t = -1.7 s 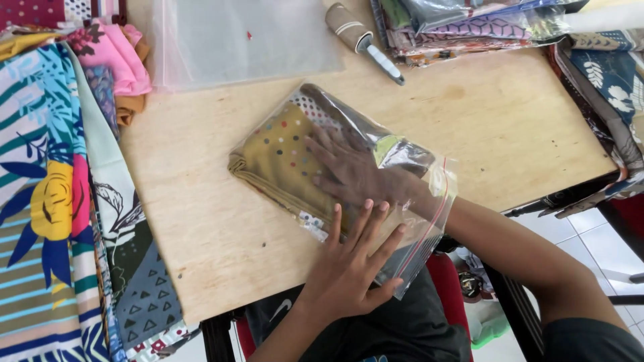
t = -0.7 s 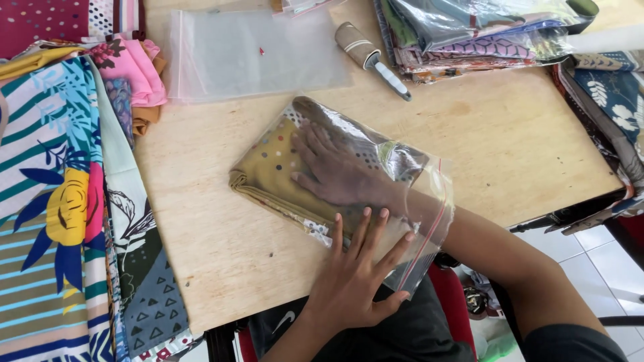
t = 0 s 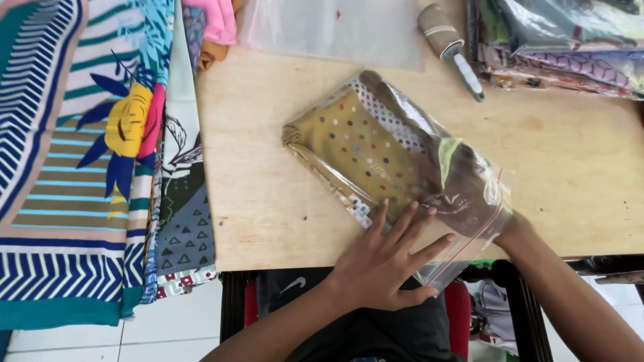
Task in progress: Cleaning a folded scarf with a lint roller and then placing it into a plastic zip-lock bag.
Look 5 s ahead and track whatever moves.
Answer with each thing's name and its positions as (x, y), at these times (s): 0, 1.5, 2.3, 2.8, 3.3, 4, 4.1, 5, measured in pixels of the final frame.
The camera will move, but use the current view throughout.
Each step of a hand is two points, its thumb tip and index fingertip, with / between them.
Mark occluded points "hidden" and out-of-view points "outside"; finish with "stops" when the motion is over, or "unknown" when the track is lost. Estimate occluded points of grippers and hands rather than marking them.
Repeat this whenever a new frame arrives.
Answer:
mustard polka-dot folded scarf: (370, 156) (380, 171) (376, 171) (370, 169) (371, 157) (374, 151) (373, 152) (380, 149)
clear zip-lock bag with red seal: (397, 176) (394, 178) (389, 177) (383, 174) (388, 160) (394, 153) (390, 154) (399, 151)
left hand: (435, 295)/(453, 237) (368, 145)/(361, 100) (332, 132)/(337, 92) (350, 148)/(348, 114) (339, 139)/(333, 112) (360, 105)/(359, 68) (359, 103)/(361, 67) (373, 116)/(382, 69)
right hand: (467, 163)/(424, 146) (448, 189)/(472, 136) (457, 175)/(484, 134) (452, 180)/(455, 138) (484, 154)/(513, 120) (482, 95)/(475, 85) (470, 98)/(467, 86) (506, 94)/(506, 104)

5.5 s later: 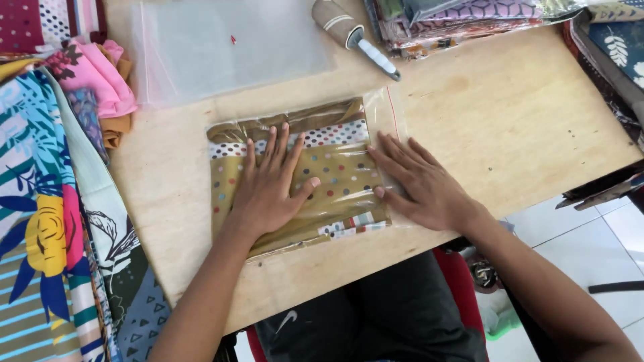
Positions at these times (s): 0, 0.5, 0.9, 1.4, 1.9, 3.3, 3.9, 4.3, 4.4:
left hand: (321, 178)/(304, 132) (310, 168)/(294, 124) (263, 147)/(240, 113) (260, 143)/(237, 116) (280, 153)/(253, 115) (280, 153)/(257, 116) (279, 153)/(256, 116) (278, 153)/(254, 118) (269, 147)/(247, 115)
right hand: (375, 190)/(370, 146) (385, 180)/(378, 140) (377, 189)/(370, 151) (381, 183)/(377, 142) (379, 188)/(367, 149) (303, 139)/(301, 96) (300, 143)/(293, 95) (299, 151)/(292, 100) (296, 156)/(291, 106)

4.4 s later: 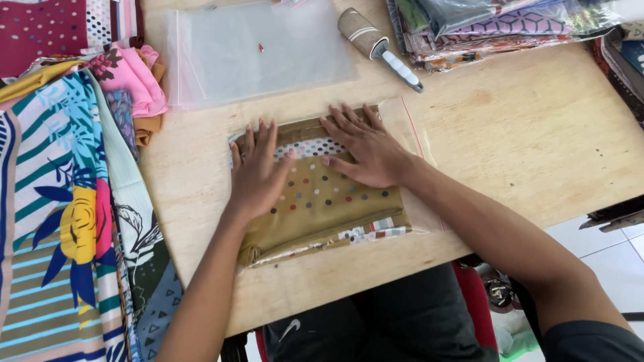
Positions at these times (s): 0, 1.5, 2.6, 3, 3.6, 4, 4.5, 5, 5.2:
mustard polka-dot folded scarf: (320, 187) (319, 180) (324, 181) (319, 182) (323, 181) (324, 179) (305, 194) (295, 200) (293, 201)
clear zip-lock bag with red seal: (338, 182) (337, 176) (339, 176) (336, 178) (340, 176) (339, 175) (322, 188) (315, 193) (312, 195)
left hand: (296, 151)/(276, 120) (304, 158)/(288, 118) (305, 163)/(289, 128) (306, 163)/(284, 126) (308, 162)/(287, 125) (307, 164)/(288, 128) (288, 179)/(266, 147) (364, 97)/(362, 91) (369, 96)/(369, 89)
right hand: (321, 162)/(318, 113) (369, 227)/(362, 180) (348, 157)/(347, 114) (343, 179)/(330, 125) (350, 158)/(344, 108) (350, 161)/(349, 119) (382, 127)/(380, 112) (382, 104)/(381, 90) (379, 110)/(381, 92)

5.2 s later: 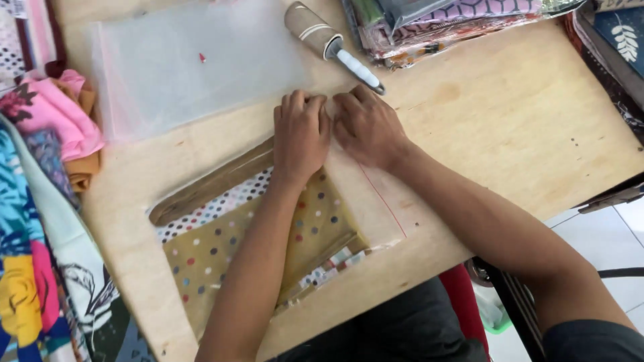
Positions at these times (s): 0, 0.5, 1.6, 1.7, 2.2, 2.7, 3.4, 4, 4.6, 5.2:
left hand: (324, 116)/(324, 107) (317, 109)/(322, 103) (314, 115)/(314, 116) (307, 119)/(311, 119) (320, 121)/(316, 118) (322, 124)/(317, 123) (321, 121)/(315, 117) stops
right hand: (339, 127)/(339, 106) (329, 123)/(334, 118) (322, 124)/(325, 124) (319, 123)/(325, 129) (324, 130)/(327, 128) (329, 134)/(331, 134) (333, 136)/(336, 135) (333, 137)/(337, 133) (334, 139)/(339, 134) (341, 142)/(345, 141)

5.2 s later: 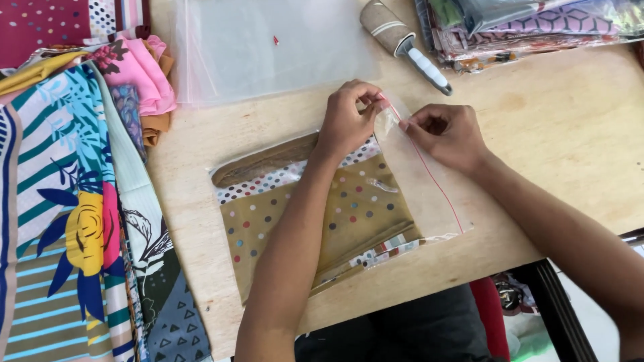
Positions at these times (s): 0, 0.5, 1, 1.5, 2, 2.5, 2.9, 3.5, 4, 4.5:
right hand: (407, 130)/(410, 130) (414, 136)/(418, 136) (418, 144)/(423, 145) (415, 144)/(421, 144) (419, 148)/(428, 151) (419, 154)/(441, 159) (416, 154)/(445, 160) (420, 163)/(450, 167) (437, 186)/(441, 186) (436, 180)/(442, 189)

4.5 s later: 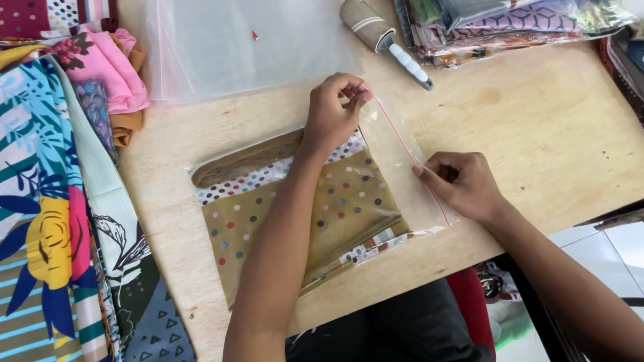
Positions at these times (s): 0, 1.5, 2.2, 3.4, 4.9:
left hand: (372, 94)/(366, 94) (370, 93)/(366, 93) (371, 90)/(366, 89) (280, 93)/(262, 78) (398, 55)/outside
right hand: (421, 172)/(427, 181) (427, 198)/(459, 219) (429, 204)/(467, 223) (438, 191)/(449, 214) (592, 34)/(592, 33)

